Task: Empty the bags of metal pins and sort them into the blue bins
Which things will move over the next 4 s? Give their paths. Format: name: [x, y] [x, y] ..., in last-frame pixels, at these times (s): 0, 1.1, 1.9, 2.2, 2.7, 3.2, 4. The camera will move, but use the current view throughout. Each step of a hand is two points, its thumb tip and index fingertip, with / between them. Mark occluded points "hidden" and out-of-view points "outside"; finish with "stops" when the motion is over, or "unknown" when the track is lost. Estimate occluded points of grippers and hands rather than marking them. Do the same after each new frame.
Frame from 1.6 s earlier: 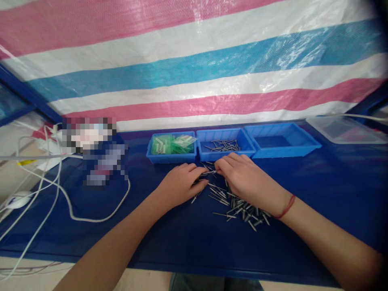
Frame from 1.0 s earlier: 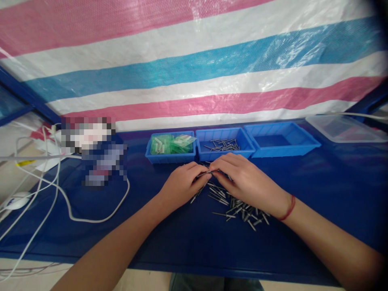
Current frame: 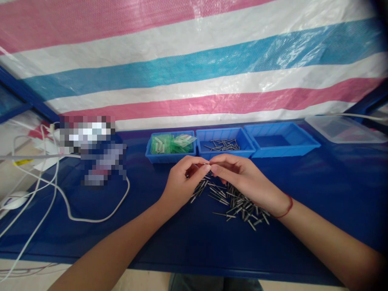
metal pin: [210, 164] [228, 142] hidden hidden hidden hidden hidden
left hand: [207, 168]/[208, 166] [211, 175]/[215, 174] [214, 188]/[216, 188] [208, 181]/[212, 178] [186, 190]/[186, 172] [190, 195]/[191, 181] [205, 169]/[204, 168]
right hand: [211, 168]/[208, 169] [231, 143]/[229, 143] [231, 160]/[229, 167] [240, 167]/[241, 174] [234, 168]/[230, 173] [210, 175]/[212, 178] [210, 167]/[208, 171]

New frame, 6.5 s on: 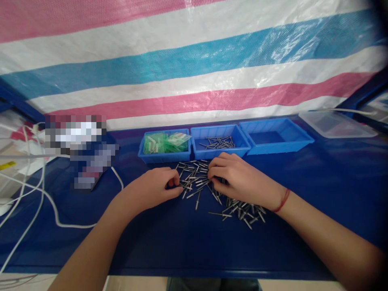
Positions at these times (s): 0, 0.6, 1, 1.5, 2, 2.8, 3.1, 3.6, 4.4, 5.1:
pile of metal pins: [219, 196] [219, 195] [228, 185] [229, 185] [232, 184] [228, 184] [228, 185] [235, 184] [233, 189] [230, 193]
left hand: [182, 189]/[177, 189] [188, 197]/[182, 184] [207, 222]/[195, 172] [221, 218]/[208, 172] [238, 221]/[215, 169] [233, 209]/[220, 170] [234, 208]/[212, 163] [228, 200]/[227, 174] [225, 198]/[226, 185] [227, 199]/[227, 184]
right hand: [212, 180]/[211, 184] [217, 178]/[214, 184] [250, 202]/[234, 164] [242, 193]/[231, 178] [249, 196]/[239, 174] [252, 173]/[246, 171] [233, 166]/[226, 165] [236, 160]/[230, 163] [223, 167]/[220, 171] [218, 168]/[220, 171]

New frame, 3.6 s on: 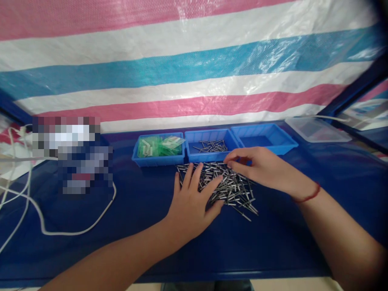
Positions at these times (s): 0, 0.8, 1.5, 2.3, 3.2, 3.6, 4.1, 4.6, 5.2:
pile of metal pins: [227, 187] [225, 191] [222, 195] [211, 195] [211, 195] [211, 195] [211, 195] [218, 186] [224, 186]
metal pin: hidden hidden hidden [207, 169] [207, 168] [218, 150] hidden hidden hidden
left hand: [221, 203]/[220, 177] [218, 201]/[219, 188] [220, 202]/[220, 187] [205, 175]/[204, 170] [204, 172]/[205, 171] [204, 174]/[205, 164] [193, 181]/[202, 182] [207, 200]/[207, 191] [217, 205]/[218, 190]
right hand: [228, 163]/[222, 167] [216, 170]/[214, 174] [211, 171]/[213, 174] [214, 167]/[209, 164] [208, 174]/[206, 173] [222, 154]/[222, 154] [227, 166]/[226, 171] [234, 180]/[229, 181] [230, 177]/[227, 181]

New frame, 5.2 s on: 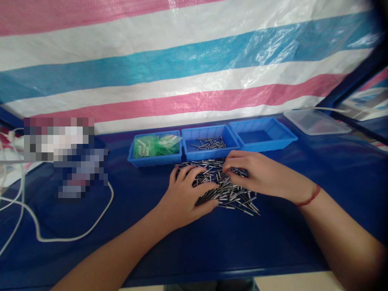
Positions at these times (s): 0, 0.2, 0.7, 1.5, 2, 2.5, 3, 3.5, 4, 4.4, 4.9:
pile of metal pins: [222, 186] [222, 188] [222, 193] [218, 191] [216, 194] stops
metal pin: hidden hidden hidden hidden hidden hidden hidden [207, 172] [205, 171] [205, 168] [215, 146]
left hand: [216, 204]/[217, 189] [215, 202]/[215, 190] [222, 208]/[226, 188] [218, 204]/[223, 186] [216, 201]/[221, 187] [217, 201]/[220, 188] [216, 202]/[219, 188] [206, 177]/[208, 170] [202, 174]/[205, 173] [199, 172]/[201, 168] [197, 170]/[194, 155]
right hand: [229, 175]/[226, 179] [227, 175]/[224, 180] [223, 170]/[225, 174] [231, 172]/[224, 172] [228, 177]/[228, 182] [227, 177]/[230, 180] [222, 173]/[225, 176] [208, 173]/[211, 179] [206, 174]/[208, 186] [209, 175]/[205, 169] [217, 153]/[216, 149]

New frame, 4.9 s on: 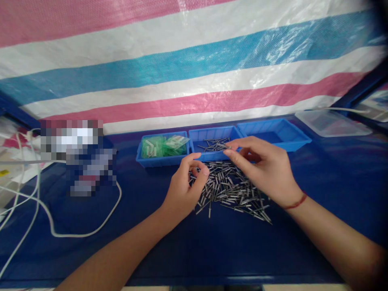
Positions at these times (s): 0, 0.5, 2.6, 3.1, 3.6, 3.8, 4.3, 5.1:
left hand: [205, 171]/[202, 156] [204, 176]/[209, 169] unknown
right hand: [226, 155]/[225, 150] [239, 173]/[236, 177] [230, 170]/[227, 174] [231, 171]/[226, 175] [228, 164]/[226, 167] [226, 163]/[222, 169] [223, 170]/[222, 170] [236, 174]/[237, 179]

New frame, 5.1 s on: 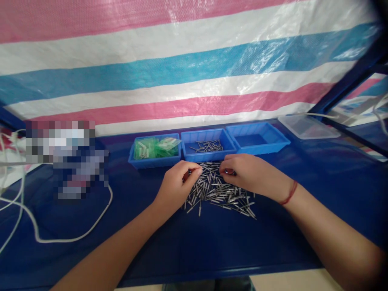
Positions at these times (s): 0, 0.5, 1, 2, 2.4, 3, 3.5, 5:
metal pin: hidden [214, 167] [205, 169] [204, 166] [219, 148] hidden hidden hidden
left hand: [200, 171]/[201, 172] [202, 173]/[204, 169] [205, 173]/[204, 171] [199, 170]/[200, 170] [197, 174]/[202, 172] [197, 176]/[204, 175] [207, 178]/[206, 172] [205, 180]/[210, 181]
right hand: [225, 174]/[225, 179] [215, 170]/[216, 173] [205, 170]/[203, 172] [206, 169]/[208, 172] [222, 151]/[222, 153] [218, 181]/[217, 186] [206, 173]/[204, 175] [238, 175]/[238, 178]

